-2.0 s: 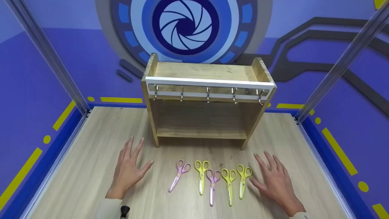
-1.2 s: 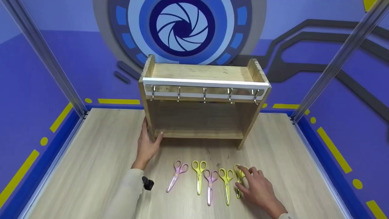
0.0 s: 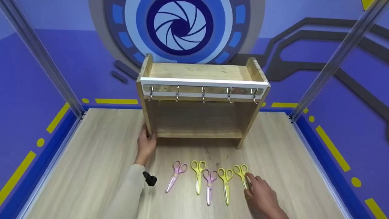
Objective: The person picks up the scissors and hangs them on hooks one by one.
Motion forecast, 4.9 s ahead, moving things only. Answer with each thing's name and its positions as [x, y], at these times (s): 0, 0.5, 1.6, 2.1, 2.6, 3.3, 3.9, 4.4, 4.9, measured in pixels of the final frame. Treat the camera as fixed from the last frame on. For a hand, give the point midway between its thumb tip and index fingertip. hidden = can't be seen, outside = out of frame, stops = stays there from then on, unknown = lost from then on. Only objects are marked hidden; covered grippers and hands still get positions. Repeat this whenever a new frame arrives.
yellow scissors: [243, 178] [248, 176] [247, 174] [250, 154] [257, 126] [254, 113] [252, 113] [250, 112] [249, 111]
right hand: [248, 184] [257, 185] [259, 184] [262, 163] [268, 137] [263, 125] [258, 127] [252, 126] [249, 126]

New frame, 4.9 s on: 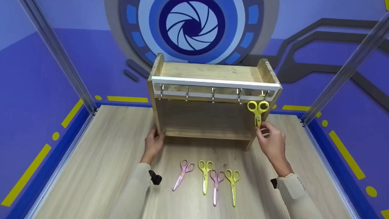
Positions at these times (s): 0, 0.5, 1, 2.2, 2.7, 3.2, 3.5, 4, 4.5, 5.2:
yellow scissors: [233, 184] [233, 184] [233, 184] [233, 184] [233, 184] [236, 183] [239, 181] stops
right hand: [258, 128] [258, 129] [261, 138] [230, 185] [230, 191] [237, 190] [245, 188] stops

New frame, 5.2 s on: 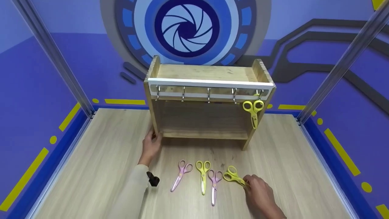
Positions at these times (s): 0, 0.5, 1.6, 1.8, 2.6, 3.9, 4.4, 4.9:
yellow scissors: [236, 178] [236, 178] [240, 133] [239, 125] [235, 114] [230, 112] stops
right hand: [246, 187] [246, 186] [249, 142] [248, 134] [242, 126] [233, 126] [233, 126] [234, 140]

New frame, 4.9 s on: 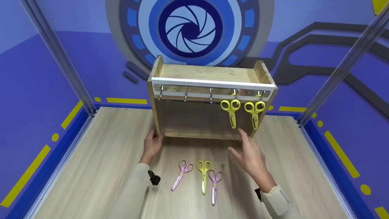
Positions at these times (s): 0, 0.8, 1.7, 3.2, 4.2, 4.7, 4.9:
pink scissors: [215, 184] [215, 184] [216, 183] [221, 179] [221, 177] [225, 154] [224, 143]
right hand: [235, 141] [217, 187] [215, 195] [234, 186] [235, 182] [239, 161] [238, 151]

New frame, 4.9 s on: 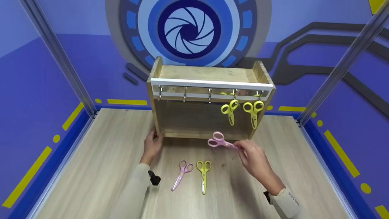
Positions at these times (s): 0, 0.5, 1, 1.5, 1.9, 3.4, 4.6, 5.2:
pink scissors: [223, 143] [216, 122] [211, 115] [210, 114] [209, 113] stops
right hand: [237, 150] [227, 133] [221, 129] [218, 129] [215, 129] [212, 128] [206, 157] [201, 178]

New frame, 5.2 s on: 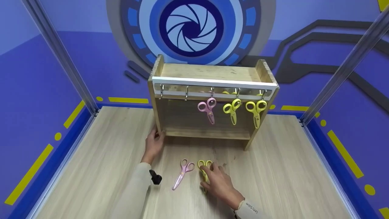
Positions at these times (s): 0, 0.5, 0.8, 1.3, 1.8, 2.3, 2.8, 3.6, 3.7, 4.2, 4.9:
yellow scissors: [205, 173] [205, 173] [206, 173] [207, 175] [207, 176] [206, 176] [206, 176] [207, 172] [207, 168] [207, 140] [193, 117]
right hand: [203, 177] [204, 183] [206, 185] [215, 182] [219, 181] [219, 182] [219, 182] [221, 179] [221, 175] [221, 149] [207, 130]

